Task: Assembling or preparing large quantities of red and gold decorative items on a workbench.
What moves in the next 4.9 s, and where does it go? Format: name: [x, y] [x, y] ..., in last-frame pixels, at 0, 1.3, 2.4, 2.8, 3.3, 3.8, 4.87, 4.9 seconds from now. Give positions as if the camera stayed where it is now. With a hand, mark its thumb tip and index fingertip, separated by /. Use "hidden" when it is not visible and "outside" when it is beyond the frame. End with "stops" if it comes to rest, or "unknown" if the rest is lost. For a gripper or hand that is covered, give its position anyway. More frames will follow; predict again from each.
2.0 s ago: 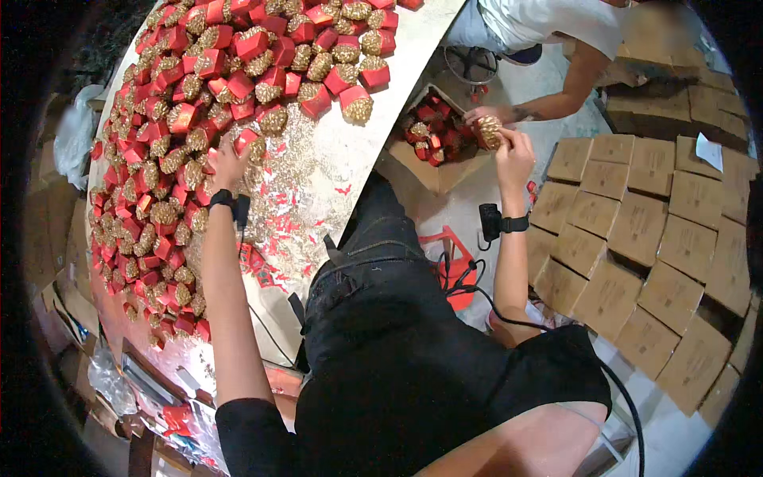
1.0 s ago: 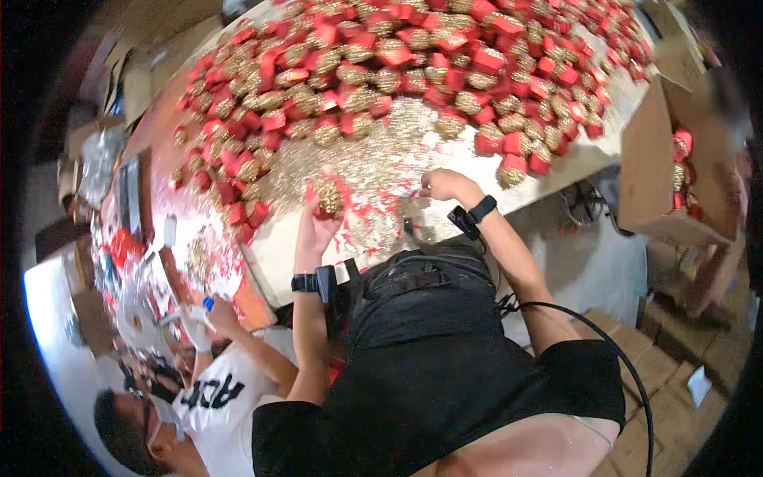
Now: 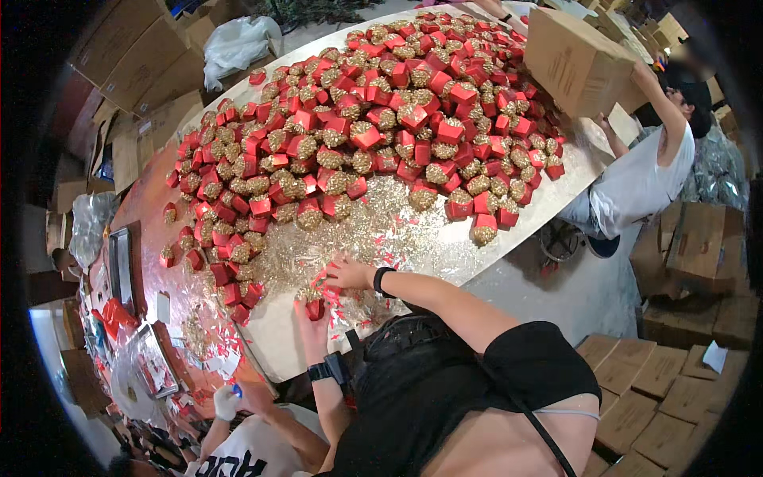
gold pinecone ornament in red pot: [312, 302] [335, 236] [381, 291] [389, 296] [392, 303] [515, 261] hidden hidden
small red tag: hidden hidden hidden hidden [443, 313] [527, 295] hidden hidden
left hand: [302, 300]/[303, 298] [333, 235]/[341, 231] [390, 302]/[373, 275] [398, 308]/[382, 280] [403, 314]/[385, 287] [372, 278]/[357, 256] [333, 301]/[320, 286] [331, 302]/[319, 287]
right hand: [341, 285]/[326, 281] [352, 241]/[353, 243] [407, 282]/[398, 270] [425, 276]/[414, 279] [428, 286]/[418, 292] [535, 271]/[535, 266] [476, 305]/[481, 300] [472, 301]/[476, 296]

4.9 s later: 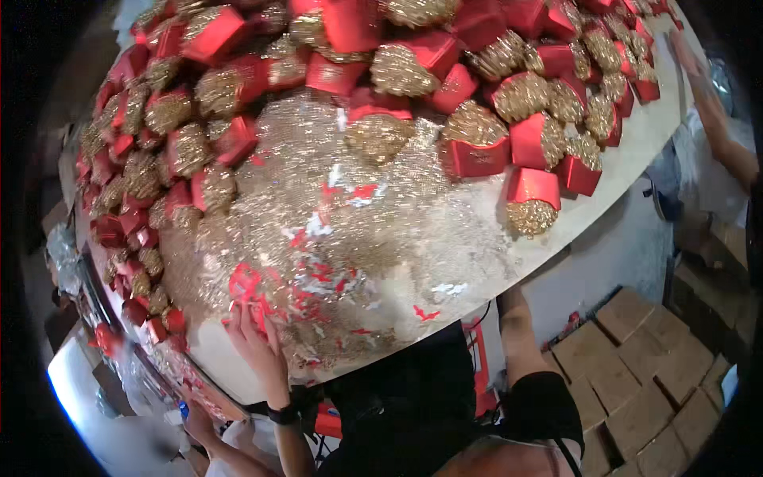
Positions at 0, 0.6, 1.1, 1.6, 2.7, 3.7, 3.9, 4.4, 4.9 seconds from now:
gold pinecone ornament in red pot: [379, 129] [379, 129] [379, 129] [379, 129] [198, 319] [293, 403] [322, 401] [372, 385] [587, 272]
small red tag: hidden [206, 327] [223, 331] [245, 273] [122, 353] outside outside [319, 465] [622, 281]
left hand: [266, 322]/[243, 305] [232, 349]/[230, 340] [215, 360]/[211, 340] [238, 316]/[236, 313] [135, 354]/[165, 337] outside outside outside [230, 309]/[204, 303]
right hand: [495, 257]/[501, 249] [388, 390]/[386, 359] [232, 321]/[236, 291] [264, 303]/[281, 307] [162, 397]/[150, 355] outside outside [351, 472]/outside [612, 320]/[615, 318]

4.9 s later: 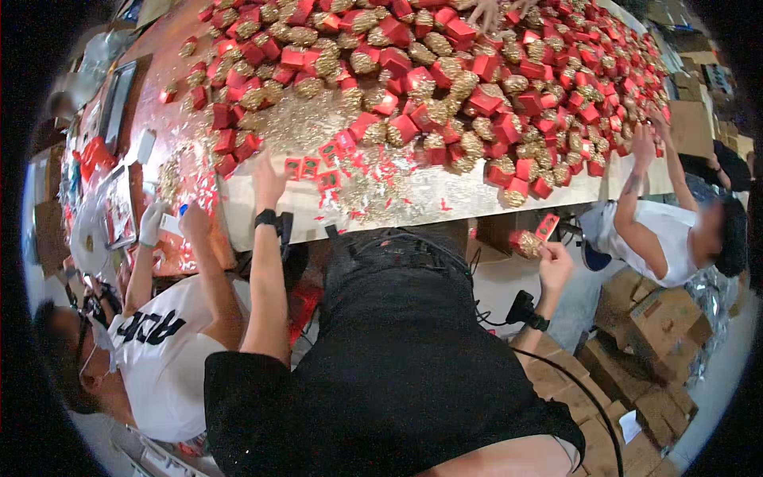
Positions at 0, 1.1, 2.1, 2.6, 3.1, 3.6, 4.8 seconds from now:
gold pinecone ornament in red pot: hidden hidden hidden [344, 143] [424, 157] [428, 159] [457, 171]
small red tag: hidden hidden [446, 151] [464, 138] [470, 139] [471, 145] [493, 158]
left hand: [289, 167]/[268, 153] [417, 172]/[415, 164] [369, 152]/[365, 109] [360, 146]/[343, 135] [440, 174]/[420, 129] [441, 175]/[421, 130] [465, 191]/[458, 142]
right hand: [540, 247]/[541, 245] [424, 148]/[410, 156] [458, 162]/[445, 149] [452, 153]/[451, 142] [453, 161]/[453, 149] [453, 163]/[452, 155] [482, 179]/[482, 176]

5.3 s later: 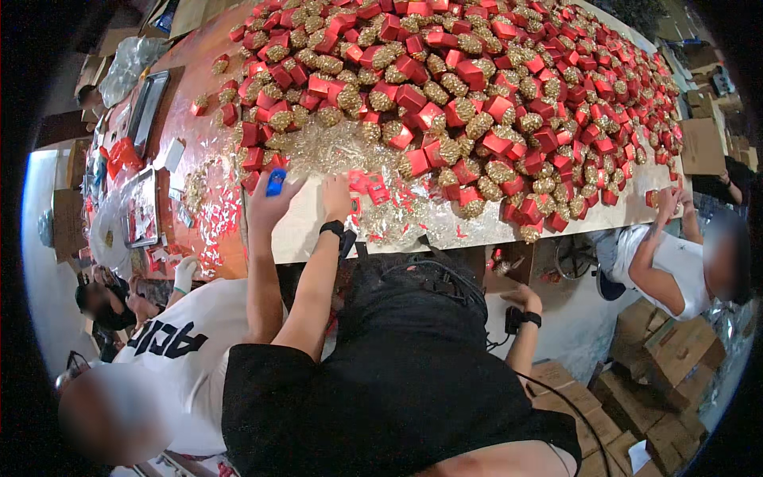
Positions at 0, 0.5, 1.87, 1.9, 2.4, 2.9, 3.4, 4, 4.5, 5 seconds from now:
gold pinecone ornament in red pot: hidden hidden [416, 158] [421, 160] [421, 176] [428, 180] [433, 176] [444, 193] [513, 262] hidden
small red tag: hidden [377, 183] [467, 167] [467, 166] [466, 165] [465, 163] [467, 164] [476, 184] [535, 250] hidden
left hand: [350, 185]/[340, 180] [379, 176]/[374, 175] [405, 139]/[426, 142] [403, 139]/[427, 142] [402, 157]/[427, 159] [409, 163]/[433, 164] [418, 171]/[436, 167] [439, 187]/[444, 179] [346, 185]/[326, 180] [333, 187]/[315, 176]
right hand: [506, 289]/[511, 289] [405, 187]/[402, 162] [473, 171]/[468, 162] [468, 169]/[464, 160] [453, 165]/[451, 158] [458, 172]/[458, 168] [462, 177]/[460, 175] [472, 198]/[474, 200] [531, 283]/[537, 270] [605, 273]/[605, 264]

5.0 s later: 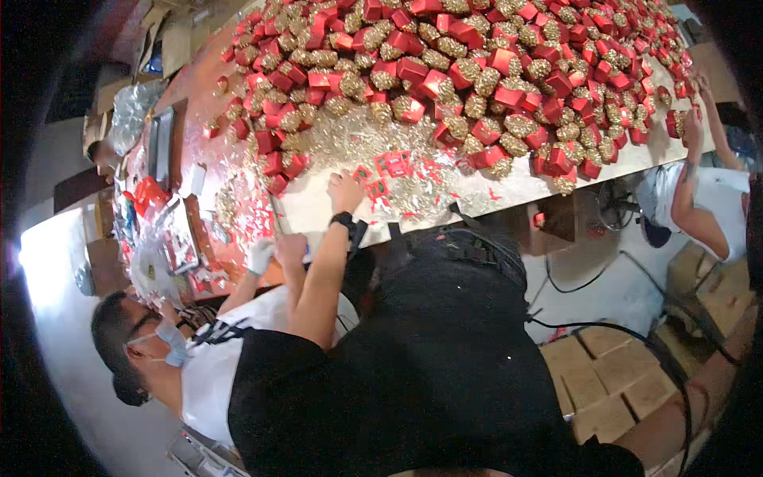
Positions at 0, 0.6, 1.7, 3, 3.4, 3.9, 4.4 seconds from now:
gold pinecone ornament in red pot: hidden hidden hidden hidden [390, 140] [371, 200] [380, 189]
small red tag: [361, 174] [375, 177] [372, 175] hidden [470, 183] [462, 194] [436, 174]
left hand: [365, 180]/[344, 173] [373, 182]/[363, 176] [379, 170]/[360, 170] [404, 105]/[374, 96] [379, 132]/[381, 131] [356, 189]/[366, 188] [362, 182]/[376, 179]
right hand: [645, 219]/[643, 208] [588, 124]/[592, 107] [527, 150]/[534, 119] [480, 190]/[473, 186] [502, 167]/[498, 163] [457, 185]/[452, 178] [443, 186]/[446, 187]

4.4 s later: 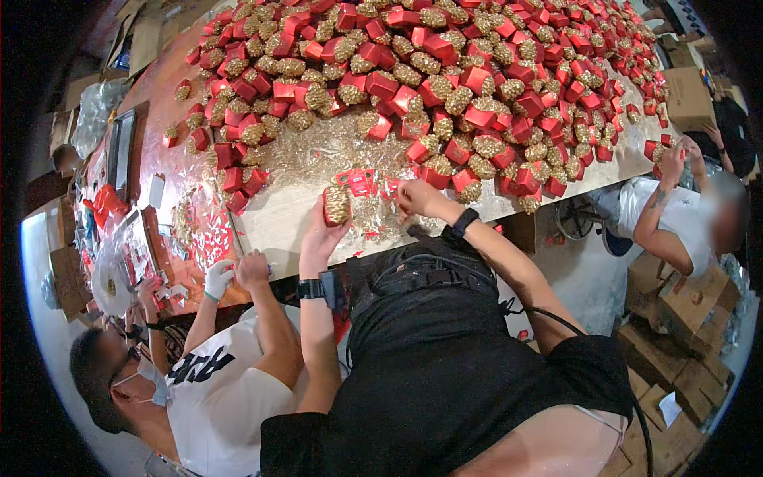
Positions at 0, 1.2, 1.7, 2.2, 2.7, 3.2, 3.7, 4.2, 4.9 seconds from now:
gold pinecone ornament in red pot: [336, 204] [410, 191] [419, 198] [439, 206] [524, 243] hidden hidden hidden hidden
gold pinecone ornament in red pot: hidden hidden hidden hidden hidden hidden [433, 147] [427, 141] [419, 197]
small red tag: [395, 188] [440, 162] [455, 172] [469, 186] hidden hidden hidden hidden hidden
small red tag: hidden hidden hidden hidden [279, 226] [362, 180] [430, 187] [496, 168] [459, 165]
left hand: [318, 196]/[332, 192] [417, 204]/[390, 171] [427, 217]/[394, 182] [439, 233]/[428, 189] [294, 227]/[272, 226] [360, 191]/[357, 186] [422, 174]/[425, 162] [434, 148]/[420, 134] [433, 208]/[415, 176]
right hand: [401, 200]/[403, 201] [452, 187]/[449, 178] [459, 183]/[457, 185] [480, 202]/[478, 197] [532, 259]/[536, 251] [434, 210]/[433, 177] [435, 216]/[425, 207] [494, 183]/[483, 175] [454, 192]/[453, 180]

